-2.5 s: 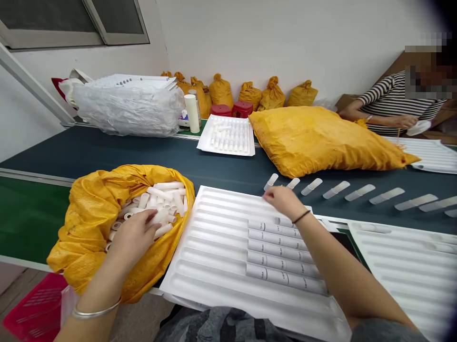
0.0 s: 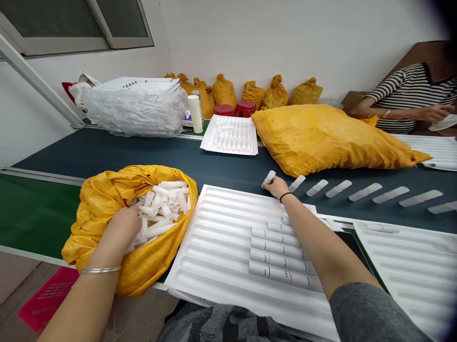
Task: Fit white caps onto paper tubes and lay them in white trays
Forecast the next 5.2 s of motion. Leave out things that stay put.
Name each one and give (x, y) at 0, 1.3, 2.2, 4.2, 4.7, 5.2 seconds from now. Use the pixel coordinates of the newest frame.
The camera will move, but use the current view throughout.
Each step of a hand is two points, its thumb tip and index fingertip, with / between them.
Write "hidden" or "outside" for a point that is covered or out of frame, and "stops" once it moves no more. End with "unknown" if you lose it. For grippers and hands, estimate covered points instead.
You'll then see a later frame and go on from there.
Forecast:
white paper tube with cap: (268, 179) (333, 186) stops
white paper tube with cap: hidden (236, 225) (239, 226) (285, 182) stops
white paper tube: hidden hidden hidden (288, 219) (257, 224) (245, 221)
white plastic cap: hidden hidden hidden hidden (206, 222) (224, 224)
left hand: (138, 214)/(139, 214) (220, 237)/(227, 221) (217, 234)/(230, 220) (143, 232)/(149, 225) (209, 228)/(210, 216) (226, 237)/(228, 213)
right hand: (264, 184)/(266, 182) (256, 229)/(242, 216) (246, 215)/(246, 232) (278, 208)/(280, 209) (263, 227)/(257, 218) (254, 226)/(244, 214)

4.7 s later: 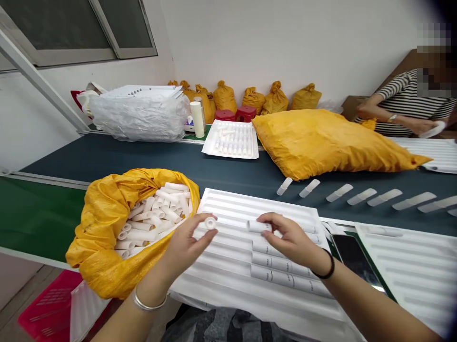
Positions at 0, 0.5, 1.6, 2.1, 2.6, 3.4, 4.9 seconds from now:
white paper tube: (258, 226) (251, 222) (250, 212) (237, 224) (281, 180) (317, 187) (317, 187)
white paper tube: hidden hidden hidden (292, 224) (292, 224) (293, 218) (274, 178)
white plastic cap: (208, 224) (226, 226) (229, 228) (225, 237) hidden hidden hidden
left hand: (211, 231)/(213, 219) (229, 240)/(230, 216) (227, 237)/(232, 224) (222, 241)/(225, 217) (163, 216)/(167, 214) (207, 212)/(204, 200) (165, 222)/(168, 221)
right hand: (264, 230)/(259, 221) (256, 228)/(246, 217) (255, 226)/(248, 220) (242, 230)/(240, 223) (279, 191)/(283, 191) (295, 222)/(293, 219) (266, 182)/(268, 181)

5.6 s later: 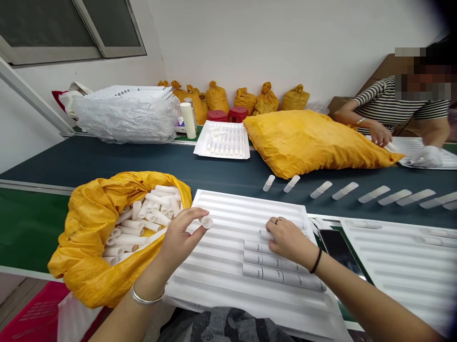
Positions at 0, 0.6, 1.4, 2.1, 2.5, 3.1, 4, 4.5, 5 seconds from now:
white paper tube: (267, 235) (238, 226) (233, 231) (291, 184) stops
white paper tube: (282, 230) (282, 230) (282, 230) (282, 230) (282, 229) (248, 224) (231, 236) (257, 179) (262, 179)
white plastic cap: (205, 222) (215, 231) (215, 236) hidden hidden hidden hidden hidden hidden
white plastic cap: hidden hidden hidden hidden (203, 215) (223, 229) (219, 237) hidden hidden
left hand: (207, 226)/(208, 215) (218, 232)/(215, 231) (218, 243)/(218, 232) (161, 217)/(167, 213) (205, 218)/(206, 207) (228, 236)/(229, 218) (207, 233)/(218, 215) (137, 245)/(143, 240) (201, 219)/(200, 210)
right hand: (275, 239)/(271, 237) (252, 231)/(238, 221) (242, 230)/(233, 227) (264, 189)/(268, 191) (290, 232)/(287, 231) (257, 226)/(246, 216) (231, 238)/(230, 231) (259, 186)/(262, 185) (303, 223)/(299, 219)

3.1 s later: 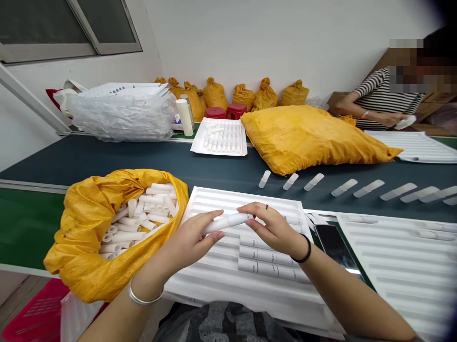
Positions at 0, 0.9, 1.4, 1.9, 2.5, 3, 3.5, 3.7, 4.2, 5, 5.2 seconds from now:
white paper tube: (237, 219) (220, 231) (250, 174) stops
white paper tube: hidden (289, 218) (291, 217) (293, 217) (229, 215) (217, 215) (244, 174) stops
white paper tube: (248, 241) (248, 241) (248, 241) (248, 241) (248, 241) (248, 241) (248, 241) (248, 241) (245, 236) (227, 216) (221, 218)
white plastic cap: (216, 224) (212, 233) hidden hidden hidden hidden hidden hidden hidden hidden hidden
white plastic cap: hidden hidden hidden (193, 214) (207, 222) (204, 223) hidden hidden hidden hidden hidden
white plastic cap: hidden hidden hidden hidden hidden hidden (158, 227) (158, 228) (165, 210) (206, 219) (202, 221)
left hand: (221, 232)/(223, 214) (201, 229)/(212, 211) (133, 242)/(140, 237) (195, 215)/(194, 206) (210, 221)/(207, 217) (208, 229)/(208, 218) (155, 227)/(156, 231) (149, 232)/(152, 231) (155, 204)/(157, 197) (203, 228)/(210, 212) (207, 230)/(206, 205)
right hand: (249, 221)/(238, 211) (225, 234)/(224, 227) (255, 183)/(258, 181) (298, 218)/(294, 214) (244, 220)/(232, 210) (234, 218)/(227, 210) (240, 182)/(242, 181) (246, 185)/(252, 184) (249, 240)/(245, 237) (234, 218)/(225, 207) (232, 221)/(220, 211)

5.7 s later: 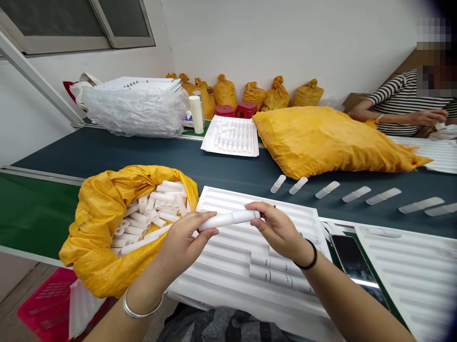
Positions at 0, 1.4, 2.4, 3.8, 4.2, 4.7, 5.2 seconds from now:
white paper tube: (243, 217) (262, 179) (284, 183) stops
white paper tube: (259, 258) (259, 258) (248, 222) (236, 196) (263, 181) (264, 185) (264, 185)
white paper tube: (259, 273) (259, 273) (259, 273) (259, 273) (259, 273) (254, 260) (232, 228)
white plastic cap: hidden hidden hidden hidden hidden (193, 221) (213, 231)
left hand: (214, 230)/(217, 215) (181, 208)/(185, 207) (223, 232)/(229, 218) (192, 221)/(194, 210) (158, 223)/(161, 222) (195, 225)/(195, 214) (219, 239)/(219, 215)
right hand: (253, 219)/(246, 208) (257, 185)/(261, 183) (254, 228)/(242, 216) (243, 206)/(242, 201) (260, 191)/(265, 189) (260, 264)/(254, 257) (247, 231)/(235, 220)

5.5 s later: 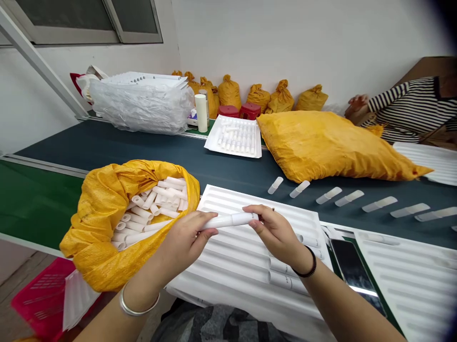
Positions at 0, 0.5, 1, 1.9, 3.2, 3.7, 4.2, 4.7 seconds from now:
white paper tube: (241, 219) (229, 223) (290, 182) stops
white paper tube: hidden hidden (294, 245) (246, 230) (246, 224) (246, 202) (266, 179) (272, 181)
left hand: (215, 230)/(219, 215) (210, 233)/(211, 209) (155, 228)/(158, 223) (216, 237)/(226, 222) (213, 231)/(227, 217) (172, 217)/(170, 205) (159, 225)/(160, 223) unknown
right hand: (250, 222)/(242, 211) (235, 223)/(234, 215) (269, 194)/(272, 194) (254, 234)/(247, 222) (250, 221)/(243, 224) (240, 208)/(241, 203) (259, 185)/(262, 181) (313, 237)/(313, 241)

